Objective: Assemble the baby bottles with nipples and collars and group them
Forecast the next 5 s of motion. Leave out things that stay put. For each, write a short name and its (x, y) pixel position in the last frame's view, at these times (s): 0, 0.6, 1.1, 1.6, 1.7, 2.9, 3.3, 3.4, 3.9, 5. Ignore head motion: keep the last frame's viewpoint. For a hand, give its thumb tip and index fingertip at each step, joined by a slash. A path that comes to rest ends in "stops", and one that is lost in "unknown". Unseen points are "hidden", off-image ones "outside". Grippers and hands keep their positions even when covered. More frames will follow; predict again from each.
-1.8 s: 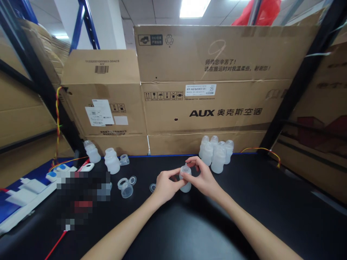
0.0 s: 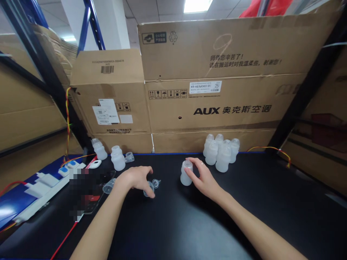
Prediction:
frosted baby bottle: (187, 174) (185, 175) (187, 174) (191, 185) (191, 186) (249, 150) (243, 158) (243, 158) hidden (241, 157)
clear dome cap: (149, 189) (165, 159) (176, 166) (177, 165) (176, 164) (258, 137) (248, 148) (248, 148) hidden (245, 148)
clear dome cap: (130, 157) (130, 157) (130, 157) (130, 157) (130, 157) hidden (129, 157) (132, 158) hidden (154, 163)
left hand: (154, 189)/(153, 174) (167, 157)/(166, 152) (181, 170)/(178, 162) (180, 169)/(181, 159) (180, 169)/(181, 158) (132, 150)/(137, 145) (138, 160)/(134, 157) (139, 160)/(135, 156) unknown
right hand: (187, 169)/(186, 162) (184, 176)/(188, 161) (183, 179)/(186, 161) (182, 169)/(182, 161) (183, 167)/(180, 163) (251, 141)/(267, 139) (241, 150)/(249, 150) (241, 150)/(249, 150) unknown

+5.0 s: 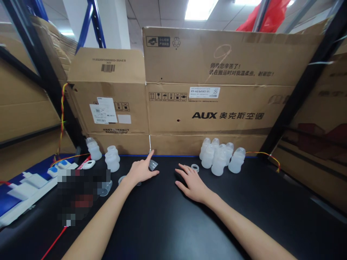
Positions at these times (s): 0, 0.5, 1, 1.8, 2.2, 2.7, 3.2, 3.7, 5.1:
frosted baby bottle: (113, 162) (113, 162) (113, 162) (113, 162) (113, 162) (113, 162) (113, 162) (113, 162) (174, 176)
clear dome cap: (153, 165) (132, 155) stops
clear silicone nipple: hidden hidden (177, 176) (180, 176) (180, 178) (179, 180) (178, 182) (182, 175) (187, 168)
translucent collar ring: (195, 168) (192, 174) (182, 176) (183, 175) (182, 178) (181, 180) (180, 182) (184, 175) (187, 169)
left hand: (158, 171)/(154, 153) (154, 163)/(158, 151) (181, 182)/(180, 178) (178, 176)/(178, 174) (178, 176)/(179, 172) (181, 181)/(181, 181) (182, 180)/(175, 186) (178, 175)/(178, 174) (180, 175)/(175, 161)
right hand: (179, 182)/(176, 170) (190, 176)/(185, 170) (184, 169)/(180, 168) (186, 168)/(180, 167) (183, 173)/(177, 171) (181, 181)/(177, 171) (179, 187)/(175, 178) (183, 169)/(181, 168) (187, 168)/(187, 162)

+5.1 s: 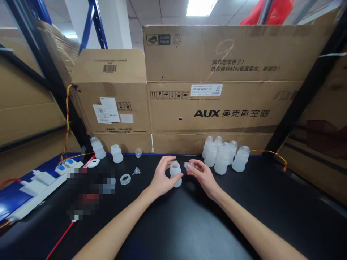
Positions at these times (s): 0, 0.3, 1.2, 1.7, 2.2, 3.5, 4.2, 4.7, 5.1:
frosted baby bottle: (176, 175) (183, 183) (174, 173) (177, 177) (175, 176) (176, 184) (174, 170) (190, 172) (186, 173)
clear dome cap: (139, 152) (139, 152) (139, 152) (139, 152) (139, 152) (139, 152) (139, 152) (139, 152) (136, 144)
clear silicone nipple: (189, 166) (187, 166) (180, 164) (191, 174) (189, 172) (190, 181) (192, 168) (191, 159) (188, 161)
translucent collar ring: (189, 168) (187, 169) (179, 166) (186, 175) (185, 173) (186, 183) (187, 168) (191, 163) (187, 165)
left hand: (181, 173)/(176, 159) (191, 180)/(188, 172) (184, 175)/(181, 164) (186, 183)/(187, 171) (187, 182)/(184, 169) (185, 194)/(185, 182) (171, 171)/(171, 162) (144, 160)/(138, 154) (142, 154)/(140, 146)
right hand: (188, 166)/(189, 161) (186, 171)/(185, 163) (187, 171)/(186, 158) (184, 176)/(187, 159) (188, 178)/(184, 169) (183, 182)/(190, 187) (186, 169)/(187, 170) (189, 166)/(190, 161) (184, 176)/(184, 167)

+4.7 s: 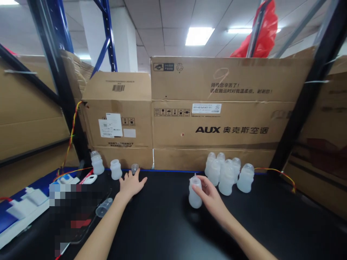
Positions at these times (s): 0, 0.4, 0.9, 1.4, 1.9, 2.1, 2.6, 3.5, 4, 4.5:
frosted baby bottle: (195, 194) (191, 194) (191, 194) (188, 199) (186, 199) (187, 196) (203, 186) (213, 180) stops
clear dome cap: (134, 168) (142, 163) (174, 185) (178, 193) (177, 188) (184, 178) (204, 175) (214, 169) stops
clear silicone nipple: (195, 178) (192, 179) (177, 186) hidden hidden hidden hidden hidden hidden hidden
clear silicone nipple: (136, 194) (136, 194) (136, 194) (136, 194) (136, 194) (136, 194) hidden hidden (178, 211) (180, 197)
translucent collar ring: (195, 183) (191, 184) (180, 188) hidden hidden hidden hidden hidden hidden hidden
left hand: (145, 177)/(138, 170) (143, 170)/(142, 162) (172, 179)/(170, 182) (178, 184)/(172, 197) (178, 187)/(174, 194) (180, 193)/(179, 193) (156, 179)/(147, 177) (177, 185)/(178, 182) (181, 187)/(183, 180) (137, 198)/(133, 184)
right hand: (193, 186)/(193, 180) (187, 198)/(188, 187) (188, 202)/(185, 188) (188, 206)/(184, 188) (176, 208)/(178, 187) (179, 201)/(180, 187) (197, 188)/(203, 187) (181, 215)/(180, 205) (178, 215)/(177, 210) (181, 199)/(179, 194)

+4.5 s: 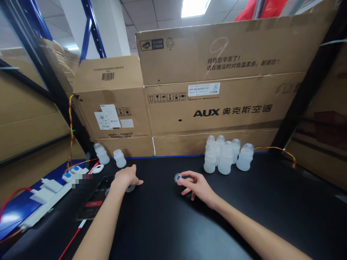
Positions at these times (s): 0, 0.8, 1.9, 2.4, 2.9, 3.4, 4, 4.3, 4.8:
clear silicone nipple: (178, 178) (184, 175) (188, 175) (189, 176) (189, 172) (183, 176) (181, 177) (182, 175) (185, 171)
translucent collar ring: (130, 187) (179, 173) (186, 177) (188, 178) (188, 174) (183, 177) (180, 179) (179, 178) (183, 173)
left hand: (140, 182)/(136, 170) (180, 175)/(179, 167) (190, 182)/(191, 174) (190, 182)/(194, 177) (190, 180)/(192, 174) (184, 174)/(182, 176) (182, 178)/(182, 177) (181, 176)/(179, 174) (154, 161)/(153, 154)
right hand: (180, 180)/(178, 176) (184, 175)/(186, 173) (189, 175)/(193, 169) (190, 177)/(194, 172) (189, 172)/(193, 171) (185, 176)/(183, 172) (183, 181)/(181, 177) (182, 179)/(183, 170) (186, 173)/(187, 169)

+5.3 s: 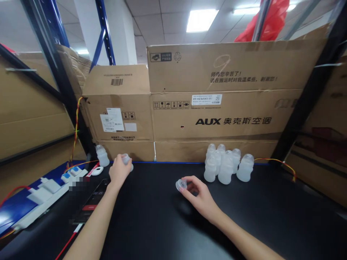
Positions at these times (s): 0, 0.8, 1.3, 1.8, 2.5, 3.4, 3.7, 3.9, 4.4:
frosted baby bottle: (126, 162) (180, 193) (177, 185) (175, 195) (172, 188) (173, 196) (174, 191) (174, 186) (176, 189)
clear dome cap: (112, 194) (112, 194) (112, 194) (112, 194) (112, 194) (112, 194) (112, 194) (112, 194) (130, 191)
clear silicone nipple: (181, 185) (187, 178) (190, 183) (191, 187) (187, 185) (193, 195) (193, 190) (195, 186) (193, 187)
translucent collar ring: (181, 186) (186, 180) (186, 184) (186, 190) (182, 187) (187, 194) (188, 190) (189, 186) (188, 187)
left hand: (131, 159)/(125, 157) (189, 195)/(186, 181) (185, 191)/(184, 184) (187, 196)/(187, 191) (181, 193)/(181, 185) (184, 202)/(183, 175) (186, 196)/(184, 173) (168, 176)/(167, 169) (122, 195)/(133, 177)
right hand: (181, 189)/(181, 183) (188, 182)/(186, 175) (188, 190)/(185, 178) (186, 190)/(188, 191) (190, 185)/(188, 186) (185, 201)/(190, 198) (186, 196)/(191, 196) (188, 193)/(190, 185) (186, 194)/(187, 184)

